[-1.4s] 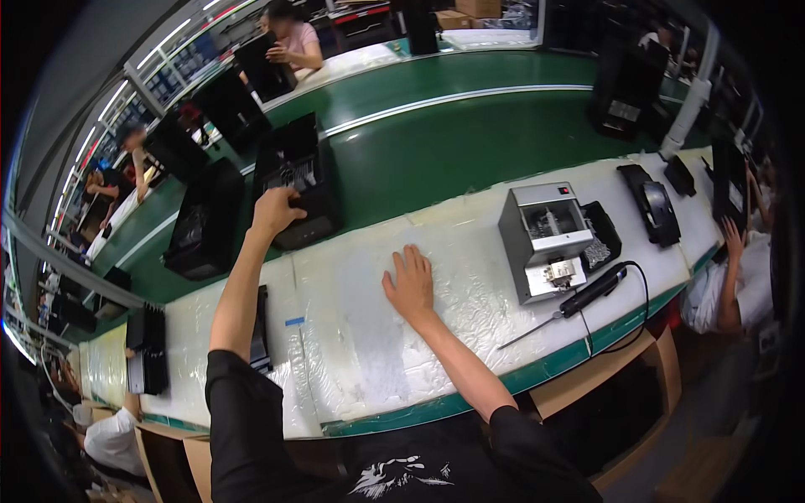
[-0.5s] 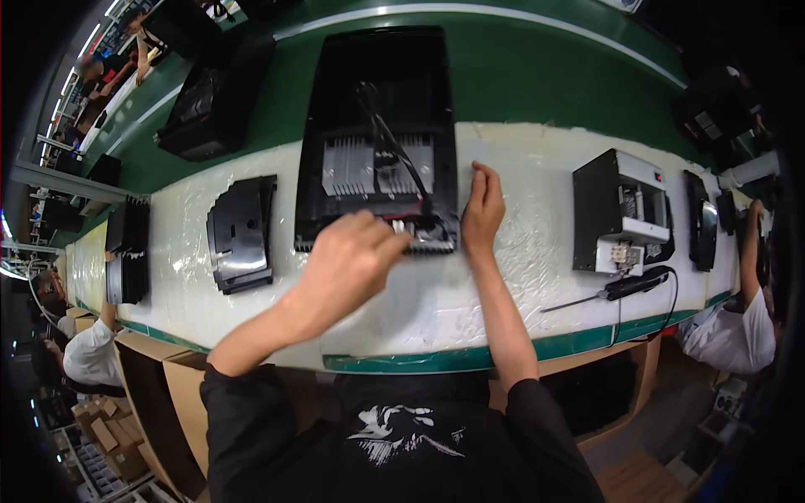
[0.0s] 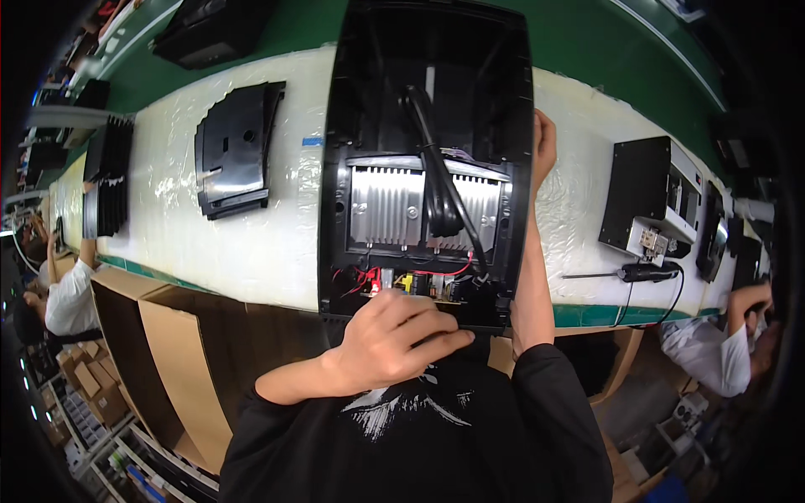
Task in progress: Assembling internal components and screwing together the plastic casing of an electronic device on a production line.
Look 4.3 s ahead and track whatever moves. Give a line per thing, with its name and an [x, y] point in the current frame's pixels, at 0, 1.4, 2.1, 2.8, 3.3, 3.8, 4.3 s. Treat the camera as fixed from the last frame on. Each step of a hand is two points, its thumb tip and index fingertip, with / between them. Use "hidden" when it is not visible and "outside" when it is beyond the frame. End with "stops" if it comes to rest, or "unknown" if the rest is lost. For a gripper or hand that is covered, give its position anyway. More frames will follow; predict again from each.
black plastic device casing with heat sinks: [428, 170] [421, 191] [426, 191] [450, 189] [446, 194] stops
bundled black power cord: [436, 182] [579, 282] [606, 312] [661, 334] [625, 325] [551, 288] [558, 311]
left hand: [435, 336]/[465, 326] [468, 328]/[481, 284] [475, 326]/[479, 295] [519, 331]/[522, 285] [528, 318]/[515, 298] [515, 309]/[507, 300] [513, 305]/[505, 292]
right hand: [535, 120]/[526, 110] [634, 264]/[606, 226] [668, 284]/[648, 304] [722, 369]/[715, 352] [657, 340]/[647, 318] [557, 317]/[591, 283] [544, 298]/[565, 312]

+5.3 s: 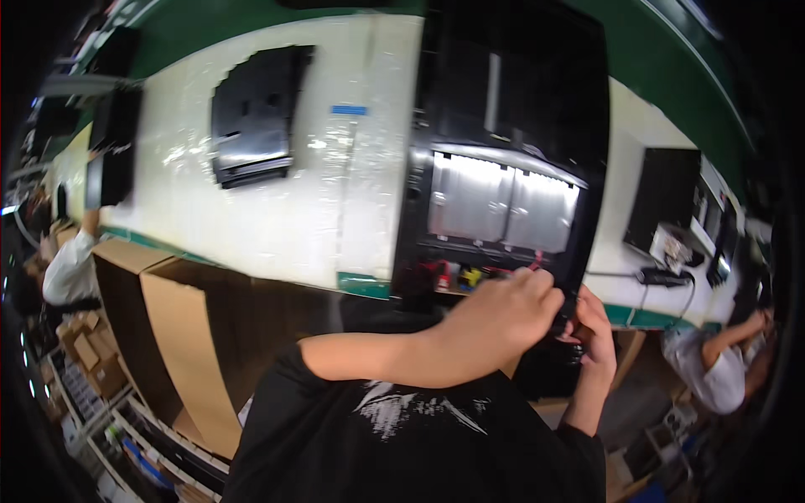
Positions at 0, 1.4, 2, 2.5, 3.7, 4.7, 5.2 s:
black plastic device casing with heat sinks: [506, 170] [506, 159] [506, 159] [503, 160] stops
black plastic divider panel: [255, 113] [362, 82] [299, 36] [615, 54] [495, 94] [493, 111] [489, 125]
left hand: [529, 320]/[550, 300] [375, 112]/[319, 78] [247, 153]/[176, 134] [418, 157]/[413, 76] [416, 163]/[412, 79] [414, 162]/[407, 80] [412, 161]/[405, 80]
right hand: [577, 301]/[564, 286] [603, 256]/[599, 256] [579, 234]/[596, 157] [660, 120]/[678, 103] [594, 133]/[565, 77] [560, 138]/[528, 100] [541, 145]/[511, 117]

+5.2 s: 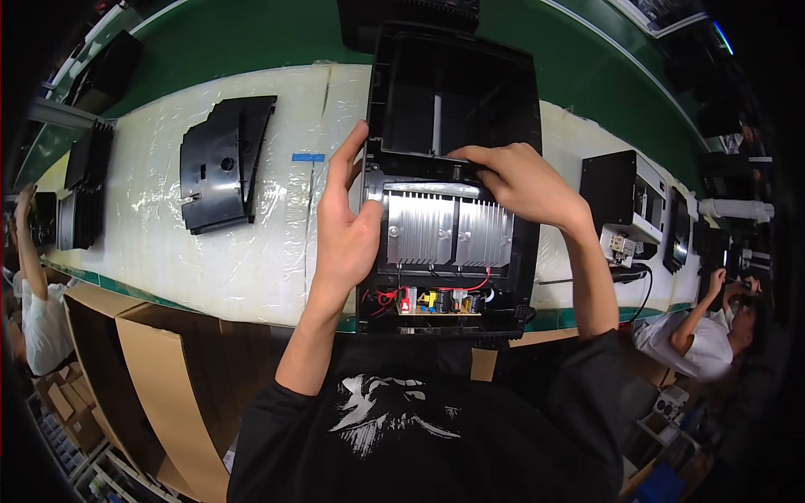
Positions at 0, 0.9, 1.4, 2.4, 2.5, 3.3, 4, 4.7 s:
black plastic device casing with heat sinks: [450, 189] [452, 194] [460, 192] [454, 187] [456, 195] [454, 212] [452, 215] [452, 219]
black plastic divider panel: [440, 163] [456, 169] [457, 168] [440, 158] [450, 162] [459, 161] stops
black electric screwdriver: [625, 273] [614, 281] [662, 327] [719, 272] [721, 237] [674, 437] [611, 424] [610, 405]
left hand: [374, 200]/[366, 128] [367, 210]/[382, 138] [366, 212]/[383, 140] [352, 208]/[347, 130] [358, 209]/[353, 130] [368, 208]/[375, 134] stops
right hand: [488, 177]/[460, 154] [627, 271]/[621, 289] [673, 321]/[669, 315] [749, 295]/[728, 258] [748, 226]/[741, 210] [681, 501]/[693, 483] outside/[693, 421] [601, 482]/[694, 388]

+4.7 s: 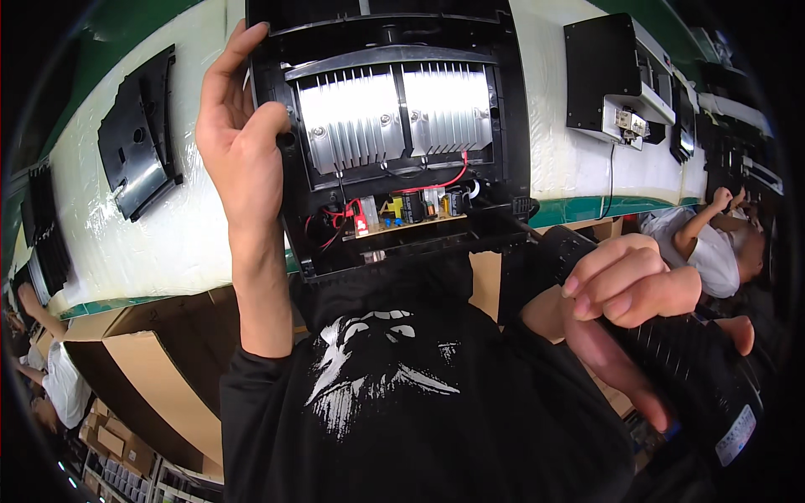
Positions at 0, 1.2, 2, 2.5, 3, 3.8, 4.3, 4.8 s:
black plastic device casing with heat sinks: [391, 98] [376, 78] [370, 80] [390, 91] [422, 83] [373, 81] [387, 80] [387, 79]
black plastic divider panel: [387, 28] [368, 35] [359, 38] [372, 42] [400, 18] [343, 29] [357, 24] [357, 25]
black electric screwdriver: [654, 340] [731, 275] [745, 157] [764, 188] [736, 409] [502, 407] [497, 422] [462, 397]
left hand: [274, 113]/[263, 30] [257, 130]/[234, 50] [246, 132]/[226, 58] [272, 148]/[254, 85] [320, 102]/[322, 51] [324, 104]/[320, 79] [328, 78]/[315, 32] [328, 97]/[313, 34]
right hand: [643, 451]/[763, 339] [728, 343]/[740, 250] unknown

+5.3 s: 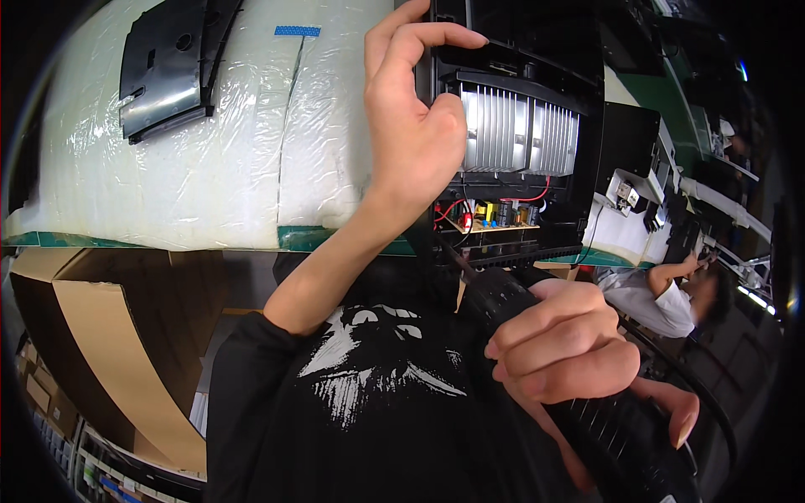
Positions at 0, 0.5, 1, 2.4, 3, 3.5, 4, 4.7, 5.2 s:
black plastic device casing with heat sinks: [516, 111] [504, 116] [438, 139] [498, 146] [494, 137] [491, 139] [490, 138] [492, 138] [476, 132]
black plastic divider panel: [516, 53] [516, 71] [442, 113] [506, 116] [499, 117] [496, 116] [496, 117] [499, 115] [481, 113]
black electric screwdriver: [572, 377] [682, 389] [694, 320] hidden [707, 208] [690, 198] [683, 195] [710, 232] [697, 320]
left hand: [479, 86]/[499, 37] [402, 105]/[435, 14] [312, 166]/[330, 53] [383, 146]/[416, 69] [374, 158]/[406, 78] [370, 158]/[402, 82] [377, 163]/[405, 90] [376, 154]/[407, 80] [360, 153]/[390, 56]
right hand: [545, 403]/[558, 381] [682, 463]/[704, 420] [692, 368]/[704, 305] unknown

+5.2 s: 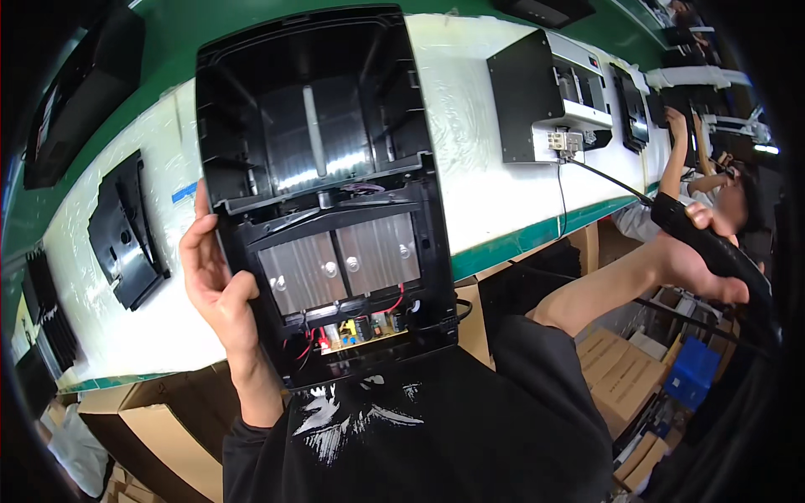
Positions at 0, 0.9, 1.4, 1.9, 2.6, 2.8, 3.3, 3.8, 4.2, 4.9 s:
black plastic device casing with heat sinks: [327, 207] [329, 207] [358, 245] [340, 252] [346, 253] [344, 253] [343, 259] [350, 259] [350, 240] [392, 142]
black plastic divider panel: [322, 187] [326, 186] [384, 224] [371, 224] [374, 220] [372, 220] [369, 223] [376, 224] [384, 216] [401, 143]
black electric screwdriver: [711, 249] [673, 123] [664, 103] [621, 36] [398, 61] [390, 64] [350, 86] [372, 32] [722, 163] [694, 247]
left hand: [245, 282]/[214, 212] [257, 306]/[218, 223] [256, 230]/[311, 142] [261, 232]/[310, 147] [268, 229]/[319, 147] [266, 230]/[317, 148] [259, 239]/[318, 154] [260, 232]/[317, 149] [256, 215]/[312, 136] [344, 40]/[399, 35]
right hand: [734, 314]/[716, 223] [709, 111]/[677, 94] unknown

